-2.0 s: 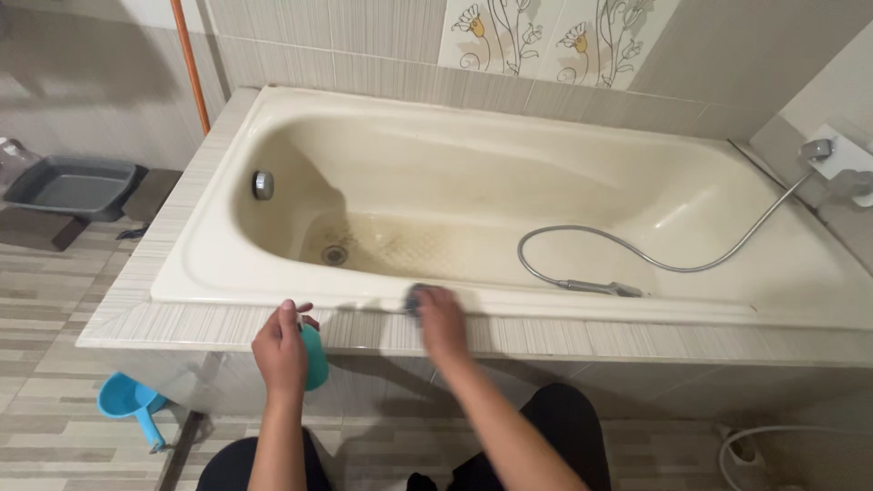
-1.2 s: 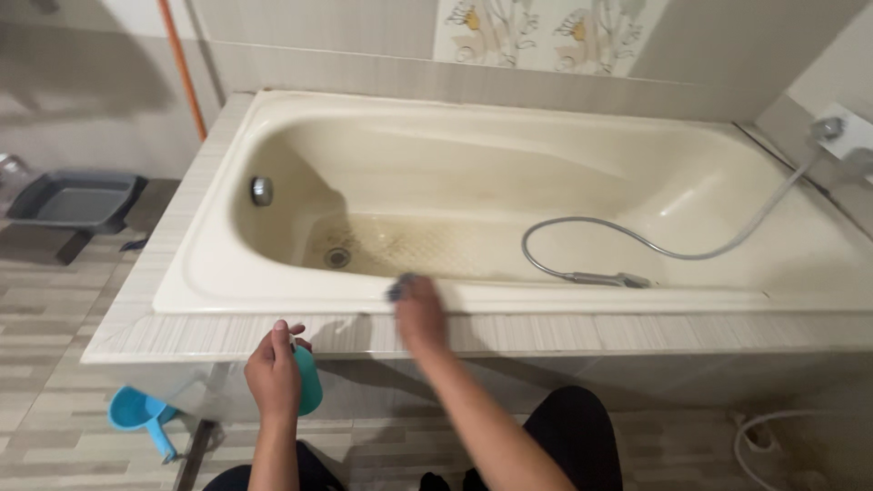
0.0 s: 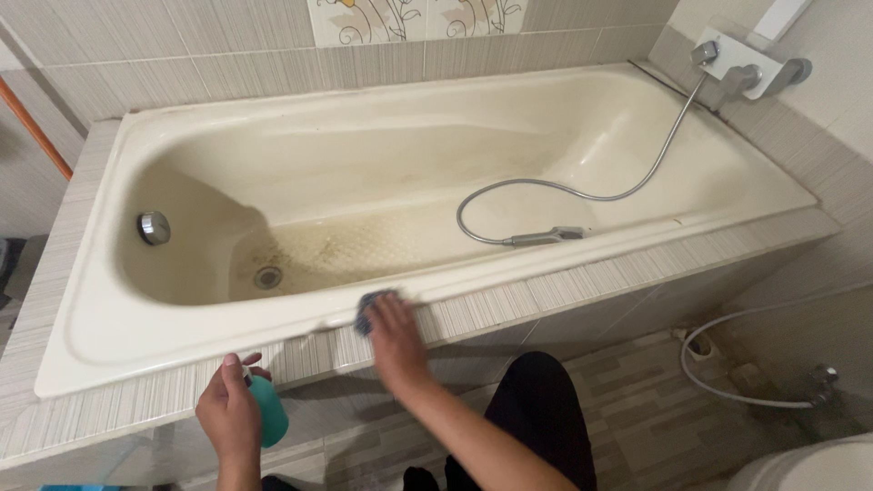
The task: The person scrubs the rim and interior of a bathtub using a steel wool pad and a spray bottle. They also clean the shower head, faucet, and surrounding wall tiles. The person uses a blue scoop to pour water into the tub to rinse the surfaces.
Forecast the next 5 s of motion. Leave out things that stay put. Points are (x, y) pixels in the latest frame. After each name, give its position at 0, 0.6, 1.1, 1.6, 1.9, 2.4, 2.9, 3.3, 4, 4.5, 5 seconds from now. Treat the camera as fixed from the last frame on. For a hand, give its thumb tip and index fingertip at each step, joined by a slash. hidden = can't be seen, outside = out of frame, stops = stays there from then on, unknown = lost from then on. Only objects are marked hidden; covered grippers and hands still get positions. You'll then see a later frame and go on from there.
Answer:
dark grey steel wool pad: (370, 311) (589, 255) (475, 305) (598, 268) (488, 296) (602, 254) (541, 274) (584, 265) (536, 257) (399, 296) (436, 293)
teal spray bottle with white nozzle: (266, 409) (260, 407) (267, 409) (265, 408) (277, 409) (267, 409) (276, 406) (270, 408) (273, 421) (183, 444) outside
left hand: (229, 357)/(257, 358) (218, 355)/(250, 355) (226, 357)/(256, 357) (223, 357)/(255, 358) (237, 356)/(265, 356) (224, 359)/(252, 359) (238, 356)/(265, 356) (230, 355)/(259, 357) (229, 372)/(260, 368) (73, 445)/(147, 403) outside/(63, 482)
right hand: (378, 329)/(373, 306) (586, 270)/(591, 254) (482, 318)/(479, 297) (599, 274)/(606, 263) (490, 303)/(498, 288) (603, 255)/(613, 248) (544, 277)/(551, 264) (587, 266)/(594, 257) (544, 258)/(538, 254) (400, 302)/(397, 305) (440, 301)/(437, 280)

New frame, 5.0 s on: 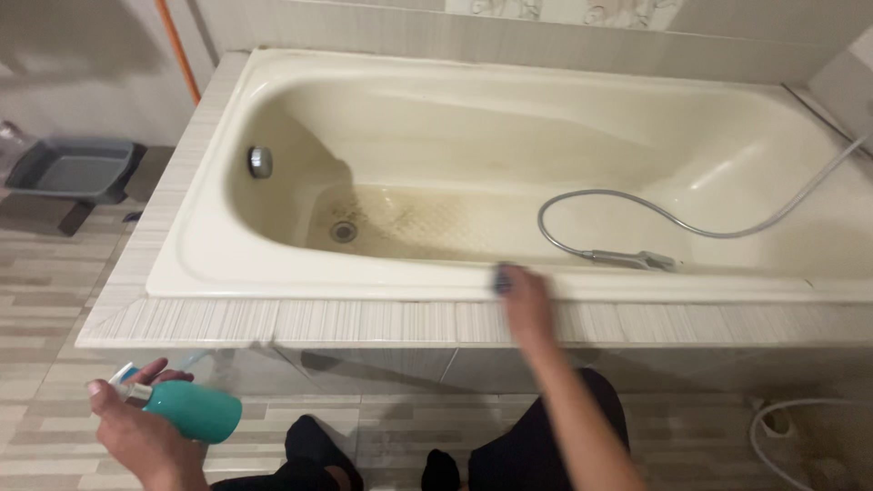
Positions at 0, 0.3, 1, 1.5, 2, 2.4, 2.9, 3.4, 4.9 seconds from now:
dark grey steel wool pad: (503, 280) (531, 268) (409, 275) (439, 265) (364, 270) (429, 246) (285, 288) (314, 251) (290, 263)
teal spray bottle with white nozzle: (190, 409) (165, 416) (190, 379) (214, 373) (209, 376) (207, 371) (201, 386) (194, 384) (239, 344)
left hand: (91, 390)/(163, 364) (52, 415)/(131, 377) (85, 366)/(155, 342) (118, 351)/(185, 331) (112, 353)/(177, 333) (112, 350)/(178, 326) (116, 357)/(174, 341) (109, 361)/(173, 340) (180, 300)/(209, 309)
right hand: (506, 288)/(507, 267) (532, 274)/(533, 258) (422, 287)/(411, 259) (446, 272)/(447, 250) (369, 280)/(365, 255) (429, 246)/(432, 229) (292, 300)/(283, 275) (321, 256)/(317, 235) (298, 267)/(290, 249)

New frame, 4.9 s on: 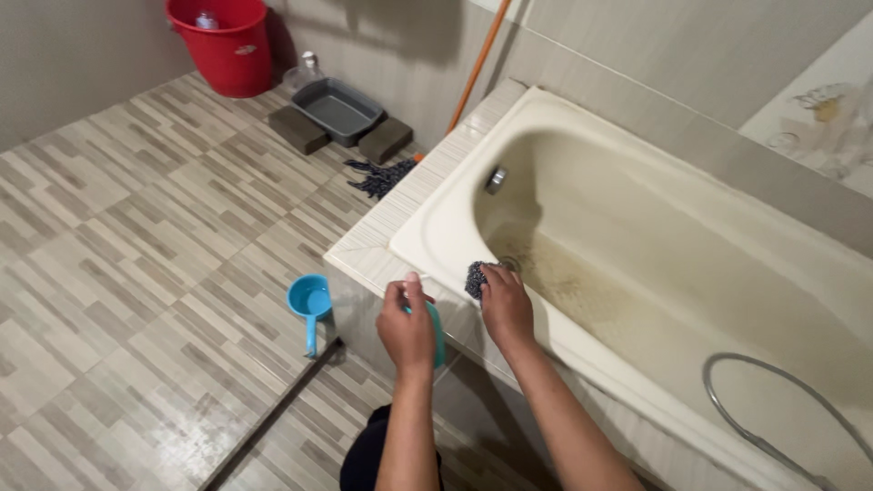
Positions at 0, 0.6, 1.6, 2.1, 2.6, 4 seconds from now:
dark grey steel wool pad: (477, 280) (478, 295) (447, 275) (428, 243) (468, 234) (442, 260)
teal spray bottle with white nozzle: (432, 334) (403, 318) (382, 324) (381, 320) stops
left hand: (414, 276)/(421, 291) (392, 254)/(402, 280) (357, 252)/(374, 272) (354, 250)/(373, 270) stops
right hand: (484, 287)/(483, 268) (485, 301)/(485, 281) (456, 280)/(451, 260) (436, 250)/(431, 228) (476, 237)/(470, 218) (459, 272)/(439, 247)

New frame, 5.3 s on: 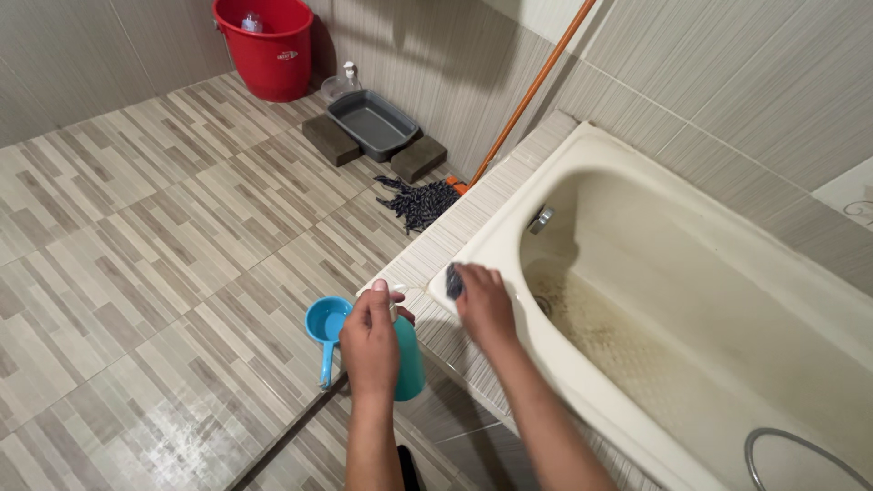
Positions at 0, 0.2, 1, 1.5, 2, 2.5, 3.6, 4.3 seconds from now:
dark grey steel wool pad: (454, 281) (447, 309) (440, 362) (463, 262) (474, 277) (493, 318) (498, 361) (488, 331)
teal spray bottle with white nozzle: (406, 356) (406, 356) (396, 346) (399, 326) (421, 326) (462, 309) (424, 293) (424, 293)
left hand: (377, 283)/(402, 300) (377, 284)/(399, 301) (357, 282)/(383, 291) (375, 286)/(380, 290) (410, 289)/(408, 290) (482, 293)/(467, 280) (314, 357)/(289, 359) (312, 355)/(321, 363)
right hand: (463, 297)/(458, 266) (458, 329)/(447, 294) (454, 380)/(441, 347) (475, 272)/(466, 247) (485, 288)/(473, 266) (505, 333)/(496, 305) (509, 376)/(502, 343) (498, 345)/(491, 320)

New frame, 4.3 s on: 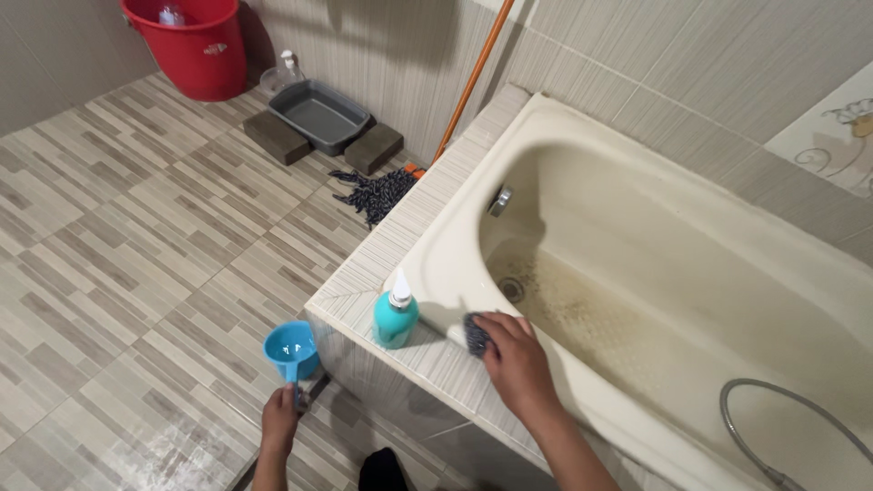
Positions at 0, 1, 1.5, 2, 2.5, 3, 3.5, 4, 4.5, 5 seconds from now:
dark grey steel wool pad: (476, 333) (633, 337) (586, 316) (605, 302) (587, 328) (574, 327) (621, 308) (644, 322) (626, 381) (628, 393)
blue plastic water scoop: (291, 351) (869, 447) (784, 308) (714, 292) (742, 318) (737, 316) (727, 314) (731, 323) (758, 322) (755, 331)
left hand: (291, 377)/(302, 384) (546, 351)/(556, 355) (585, 332)/(576, 329) (548, 315)/(543, 316) (576, 333)/(564, 331) (579, 330)/(567, 328) (565, 319)/(551, 320) (562, 322)/(550, 321) (563, 323)/(551, 323) (559, 319)/(548, 314)
right hand: (488, 346)/(478, 320) (645, 329)/(633, 318) (574, 299)/(577, 306) (613, 289)/(613, 292) (587, 321)/(588, 323) (573, 314)/(576, 308) (616, 305)/(616, 298) (641, 325)/(642, 312) (623, 384)/(629, 367) (631, 379)/(646, 375)

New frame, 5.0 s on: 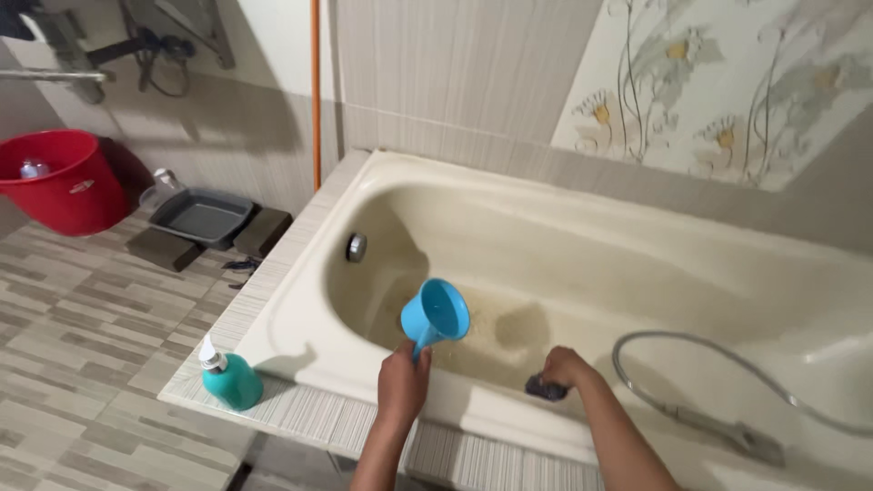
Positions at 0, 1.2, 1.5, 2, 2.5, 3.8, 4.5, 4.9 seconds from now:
dark grey steel wool pad: (546, 387) (524, 325) (555, 363) (554, 359) (444, 323) (318, 327) (579, 401) (390, 368)
blue plastic water scoop: (435, 314) (407, 283) (413, 292) (301, 169) (152, 407) (175, 463) (193, 458) (193, 458)
left hand: (428, 341)/(422, 340) (394, 328)/(398, 343) (398, 339)/(400, 348) (253, 264)/(287, 272) (143, 457)/(169, 455) outside (197, 485)/(202, 458) (331, 456)/(338, 448)
right hand: (544, 373)/(556, 365) (518, 321)/(515, 315) (554, 360)/(550, 350) (550, 356)/(551, 339) (447, 321)/(446, 302) (330, 332)/(320, 323) (587, 409)/(591, 393) (394, 391)/(403, 364)

